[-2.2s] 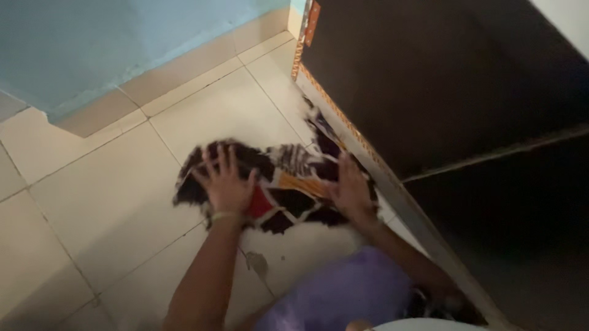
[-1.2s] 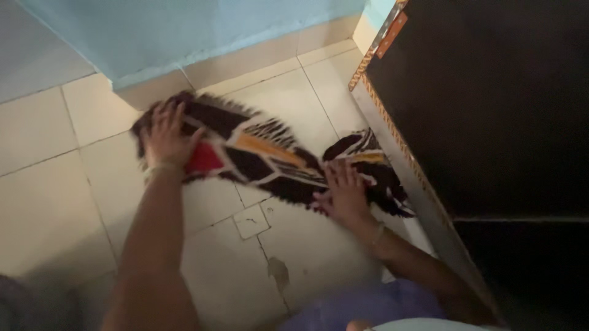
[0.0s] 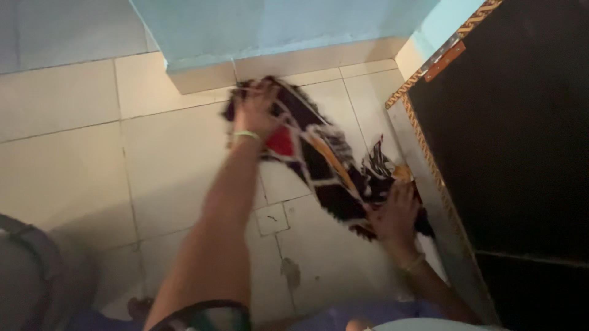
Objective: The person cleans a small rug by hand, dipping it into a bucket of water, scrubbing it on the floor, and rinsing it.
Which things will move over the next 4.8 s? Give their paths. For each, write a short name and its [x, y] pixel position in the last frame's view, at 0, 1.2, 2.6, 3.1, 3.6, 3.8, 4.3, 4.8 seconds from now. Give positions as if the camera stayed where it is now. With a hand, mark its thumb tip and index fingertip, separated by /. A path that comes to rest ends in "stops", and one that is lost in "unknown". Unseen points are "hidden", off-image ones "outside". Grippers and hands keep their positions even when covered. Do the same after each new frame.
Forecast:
dark patterned small rug: [322, 164] [312, 298] [257, 243] [280, 230] [235, 237] [263, 239] [274, 236] [256, 263]
left hand: [291, 118]/[278, 86] [249, 313]/[247, 299] [253, 270]/[246, 241] [255, 255]/[244, 227] [260, 261]/[247, 230] [262, 266]/[251, 237] [269, 254]/[255, 230] [267, 254]/[256, 237]
right hand: [365, 206]/[396, 182] [404, 275]/[393, 262] [203, 159]/[212, 138] [101, 127]/[83, 112] [162, 118]/[153, 93] [210, 128]/[207, 99] [241, 187]/[228, 163] outside

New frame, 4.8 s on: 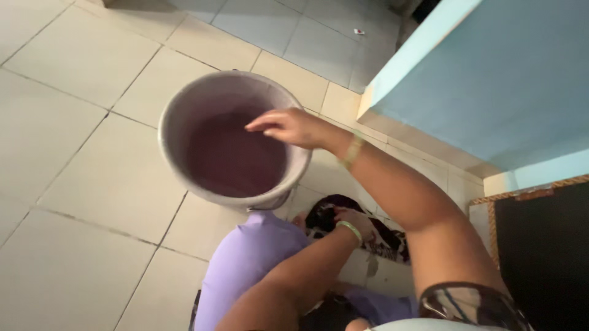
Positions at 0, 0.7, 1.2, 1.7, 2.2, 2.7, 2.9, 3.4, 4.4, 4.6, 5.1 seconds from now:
dark patterned small rug: [379, 234] [354, 219] [354, 215] [331, 215] [338, 213] [366, 247] [366, 247] [366, 247] [366, 247] [406, 250] [390, 219]
left hand: [371, 239]/[360, 227] [378, 238]/[369, 231] [374, 234]/[366, 229] [372, 233]/[365, 228] [371, 231]/[365, 227] [281, 163]/[278, 162] [270, 117]/[286, 92] [263, 118]/[287, 95] [354, 146]/[356, 138] [362, 230]/[363, 214] [358, 219]/[356, 196]
right hand: [272, 135]/[256, 128] [287, 87]/[280, 87] [307, 104]/[298, 100] [338, 102]/[312, 99] [351, 99]/[318, 98] [335, 100]/[305, 109] [330, 108]/[305, 114] [340, 142]/[318, 144] [443, 226]/[448, 221] [417, 237]/[433, 229] [384, 207]/[405, 199]

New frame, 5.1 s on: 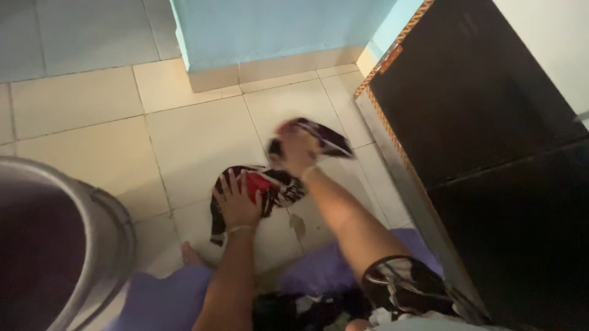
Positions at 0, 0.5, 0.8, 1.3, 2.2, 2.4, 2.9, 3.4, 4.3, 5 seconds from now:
dark patterned small rug: [276, 179] [234, 152] [263, 140] [286, 186] [242, 131] [271, 139] [284, 196] [224, 157] [284, 182] [239, 157]
left hand: [258, 192]/[240, 171] [245, 189]/[217, 176] [247, 187]/[227, 171] [255, 187]/[238, 171] [244, 186]/[214, 174] [245, 184]/[220, 171] [250, 184]/[228, 171] [241, 185]/[207, 177] [250, 185]/[233, 170] [246, 185]/[215, 171]
right hand: [275, 161]/[291, 137] [210, 120]/[211, 96] [286, 108]/[304, 89] [324, 201]/[336, 180] [259, 113]/[276, 93] [298, 116]/[319, 99] [318, 216]/[316, 185] [227, 159]/[221, 136] [332, 199]/[342, 169] [236, 146]/[233, 118]

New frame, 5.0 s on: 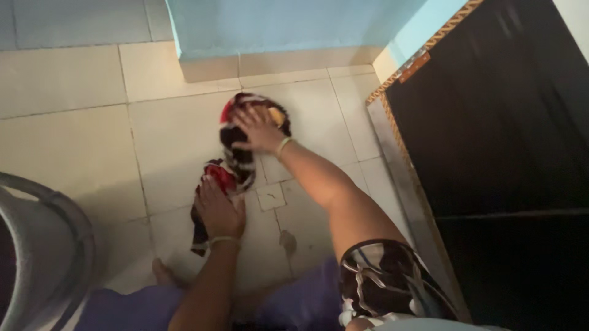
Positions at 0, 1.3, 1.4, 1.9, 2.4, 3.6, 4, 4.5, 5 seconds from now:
dark patterned small rug: [237, 165] [275, 215] [271, 221] [258, 218] [290, 179] [241, 205] [202, 155] [264, 111] [332, 160]
left hand: [242, 195]/[209, 177] [180, 223]/[186, 205] [159, 224]/[168, 207] [130, 211]/[138, 201] [152, 214]/[157, 204] [227, 219]/[217, 210] [204, 198]/[184, 171] [221, 199]/[209, 173] [227, 204]/[211, 169]
right hand: [236, 148]/[235, 116] [354, 196]/[353, 189] [359, 195]/[360, 188] [345, 190]/[345, 181] [410, 155]/[411, 144] [241, 212]/[231, 189] [188, 165]/[187, 138] [267, 107]/[279, 87] [330, 158]/[356, 148]

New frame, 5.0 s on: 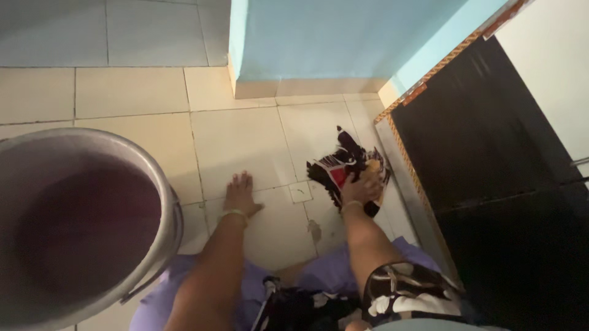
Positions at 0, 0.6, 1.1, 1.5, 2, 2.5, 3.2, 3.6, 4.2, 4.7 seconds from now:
dark patterned small rug: [350, 173] [270, 149] [338, 128] [362, 175] [335, 160] [261, 141] [344, 168] [307, 188] [321, 223] [306, 206]
left hand: [262, 205]/[249, 175] [258, 188]/[248, 168] [258, 187]/[248, 166] [259, 187]/[249, 164] [261, 187]/[251, 165] [255, 188]/[238, 166] [257, 188]/[243, 165] [295, 203]/[284, 194] [240, 218]/[236, 212] [218, 194]/[209, 185]
right hand: [348, 171]/[370, 163] [248, 158]/[244, 138] [335, 122]/[343, 113] [363, 170]/[381, 168] [315, 152]/[327, 142] [248, 142]/[251, 123] [322, 171]/[335, 160] [290, 194]/[291, 194] [425, 183]/[414, 178] [415, 166]/[410, 159]

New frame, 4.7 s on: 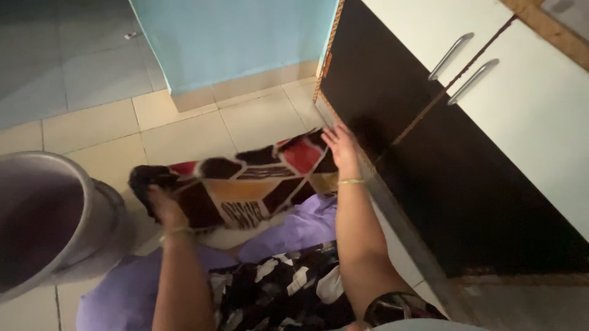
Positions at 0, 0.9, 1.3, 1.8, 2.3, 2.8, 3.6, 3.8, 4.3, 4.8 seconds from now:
dark patterned small rug: [244, 182] [267, 168] [255, 141] [243, 134] [233, 177] [225, 178] [210, 134] [214, 129] [230, 157] [221, 182]
left hand: [157, 186]/[153, 182] [250, 147]/[238, 131] [233, 121]/[220, 106] [227, 134]/[213, 120] [221, 187]/[207, 171] [219, 185]/[203, 169] [208, 127]/[191, 119] [210, 126]/[191, 119] [216, 168]/[191, 160] [234, 187]/[212, 175]
right hand: [338, 126]/[336, 121] [279, 167]/[306, 146] [265, 136]/[288, 115] [245, 137]/[256, 116] [234, 185]/[237, 161] [227, 179]/[218, 158] [216, 125]/[211, 109] [226, 115]/[233, 101] [269, 150]/[290, 136] [232, 178]/[239, 155]

